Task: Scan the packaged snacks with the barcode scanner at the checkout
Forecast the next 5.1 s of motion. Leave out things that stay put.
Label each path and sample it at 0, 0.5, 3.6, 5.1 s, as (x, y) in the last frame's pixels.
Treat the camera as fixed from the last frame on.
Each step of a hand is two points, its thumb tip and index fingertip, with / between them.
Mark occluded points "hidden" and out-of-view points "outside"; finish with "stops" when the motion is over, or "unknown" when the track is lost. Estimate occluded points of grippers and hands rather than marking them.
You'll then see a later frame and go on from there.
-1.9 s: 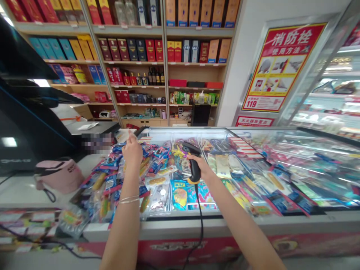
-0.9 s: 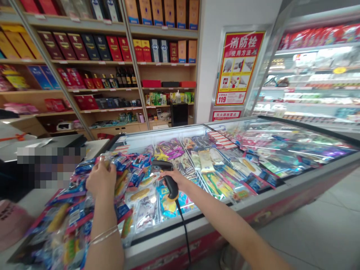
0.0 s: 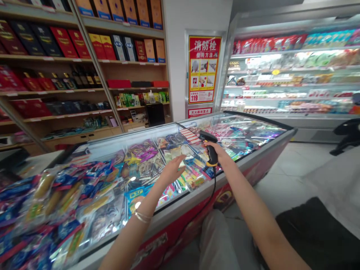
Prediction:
black and orange barcode scanner: (211, 149) hidden (162, 169) (163, 168)
clear-wrapped yellow corn snack: hidden (194, 177) hidden (135, 153)
left hand: (185, 166)/(187, 156) (197, 188)/(196, 172) unknown

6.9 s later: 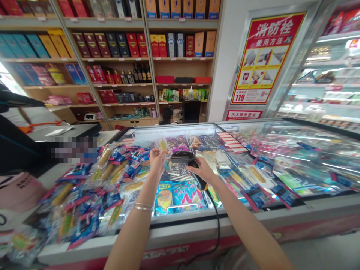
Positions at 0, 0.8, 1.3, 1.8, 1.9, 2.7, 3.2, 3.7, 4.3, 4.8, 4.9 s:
black and orange barcode scanner: (194, 168) (193, 167) (151, 174) (150, 183) (150, 182) (224, 170) (285, 184) (282, 182) (241, 167) (210, 168) (210, 168)
clear-wrapped yellow corn snack: (163, 146) (156, 144) (103, 147) (104, 152) (104, 151) (104, 157) stops
blue snack packet with pink edge: hidden hidden hidden hidden hidden (278, 204) (278, 204) (266, 195) (194, 149) (176, 148) (177, 148)
left hand: (166, 150)/(157, 151) (158, 145)/(148, 140) (104, 148)/(99, 143) (106, 152)/(107, 151) (105, 152)/(107, 152) (163, 144)/(165, 145) (246, 185)/(242, 170) (249, 199)/(246, 184) (191, 154)/(187, 146) (179, 153)/(172, 150) (180, 153)/(173, 149)
right hand: (186, 168)/(188, 166) (186, 161)/(187, 160) (143, 168)/(147, 169) (143, 174)/(142, 175) (145, 174)/(143, 176) (215, 162)/(217, 164) (273, 174)/(274, 177) (272, 173)/(272, 175) (232, 159)/(233, 160) (202, 161)/(204, 163) (202, 162)/(204, 163)

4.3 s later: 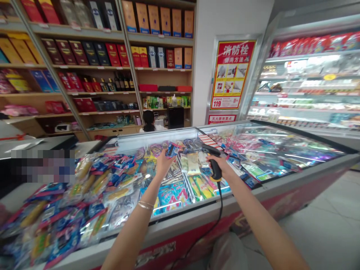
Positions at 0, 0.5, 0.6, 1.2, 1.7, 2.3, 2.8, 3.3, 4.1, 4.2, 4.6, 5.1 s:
black and orange barcode scanner: (214, 163) (191, 167) (191, 167) (191, 167) (183, 162) (145, 182) (146, 183) (148, 182) (196, 166) (210, 165) (251, 162) (253, 170)
blue snack packet with pink edge: (172, 151) (157, 151) (158, 152) (159, 152) (133, 146) (63, 171) (60, 171) (65, 169) hidden hidden hidden hidden
left hand: (174, 156)/(169, 150) (162, 157)/(156, 155) (163, 157)/(156, 154) (164, 158)/(157, 155) (142, 152)/(135, 147) (90, 163)/(73, 162) (93, 165)/(82, 161) (89, 164)/(79, 160) (117, 161)/(100, 153) (137, 158)/(125, 149) (211, 159)/(206, 146) (238, 172)/(233, 168)
right hand: (207, 157)/(208, 158) (183, 162)/(185, 163) (184, 162)/(185, 164) (183, 162)/(185, 165) (177, 159)/(178, 160) (135, 179)/(139, 179) (137, 180)/(141, 180) (139, 178)/(142, 180) (187, 161)/(188, 162) (202, 158)/(203, 159) (241, 155)/(243, 156) (246, 163)/(248, 165)

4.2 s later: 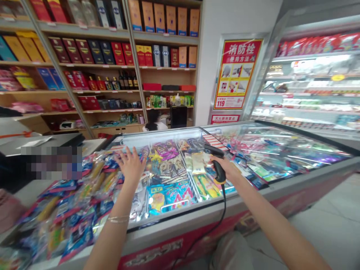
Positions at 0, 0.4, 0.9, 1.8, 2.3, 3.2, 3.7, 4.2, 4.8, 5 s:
black and orange barcode scanner: (218, 164) (260, 162) (260, 170) (214, 160) (191, 166) (193, 167) (194, 167) (178, 162) (153, 175) (154, 175)
small clear snack packet: hidden hidden (234, 161) (167, 151) (165, 153) (167, 153) (165, 155) (114, 140) (100, 155) (101, 154)
left hand: (144, 156)/(133, 147) (218, 158)/(213, 146) (246, 172)/(240, 168) (172, 154)/(171, 149) (171, 154)/(167, 151) (171, 156)/(169, 152) (171, 156)/(168, 152) (122, 141)/(120, 135) (119, 156)/(109, 151) (117, 154)/(110, 149)
right hand: (209, 157)/(210, 158) (249, 155)/(251, 156) (253, 163)/(255, 165) (207, 153)/(208, 156) (184, 160)/(185, 162) (185, 160)/(187, 163) (186, 161)/(188, 163) (170, 156)/(172, 158) (144, 169)/(147, 171) (145, 169)/(148, 171)

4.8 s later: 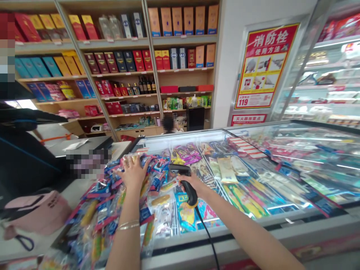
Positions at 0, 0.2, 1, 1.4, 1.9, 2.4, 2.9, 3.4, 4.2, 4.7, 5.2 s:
black and orange barcode scanner: (186, 184) (187, 185) (204, 178) (279, 166) (331, 178) (328, 182) (329, 175) (237, 164) (217, 175) stops
blue snack packet with pink edge: hidden hidden hidden hidden (283, 159) (278, 161) (238, 155) (187, 154) (182, 160) (182, 160) (166, 154)
left hand: (148, 161)/(138, 155) (147, 159)/(139, 153) (153, 155)/(148, 152) (218, 146)/(213, 142) (279, 165)/(278, 156) (284, 171)/(281, 167) (243, 157)/(239, 151) (186, 159)/(182, 153) (180, 162)/(176, 156) (180, 162)/(176, 156) (164, 157)/(159, 152)
right hand: (177, 178)/(179, 179) (177, 177)/(179, 179) (195, 168)/(197, 170) (267, 157)/(269, 159) (317, 166)/(321, 169) (317, 170)/(321, 173) (314, 164)/(319, 167) (228, 157)/(230, 159) (207, 173)/(210, 175) (207, 172)/(212, 175) (207, 171)/(209, 173)

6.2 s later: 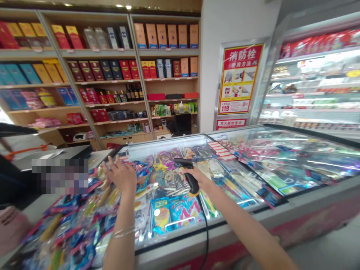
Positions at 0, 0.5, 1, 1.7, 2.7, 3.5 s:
black and orange barcode scanner: (190, 177) (256, 155) (262, 167) (260, 165) (186, 181) (187, 181)
blue snack packet with pink edge: hidden hidden (237, 154) (212, 149) (150, 164) (154, 166)
left hand: (130, 163)/(120, 153) (216, 145)/(216, 135) (233, 155)/(237, 149) (212, 149)/(212, 148) (157, 167)/(150, 159) (162, 169)/(154, 160)
right hand: (182, 171)/(183, 170) (247, 150)/(250, 151) (256, 161)/(257, 162) (251, 159)/(254, 159) (176, 177)/(180, 173) (178, 177)/(183, 172)

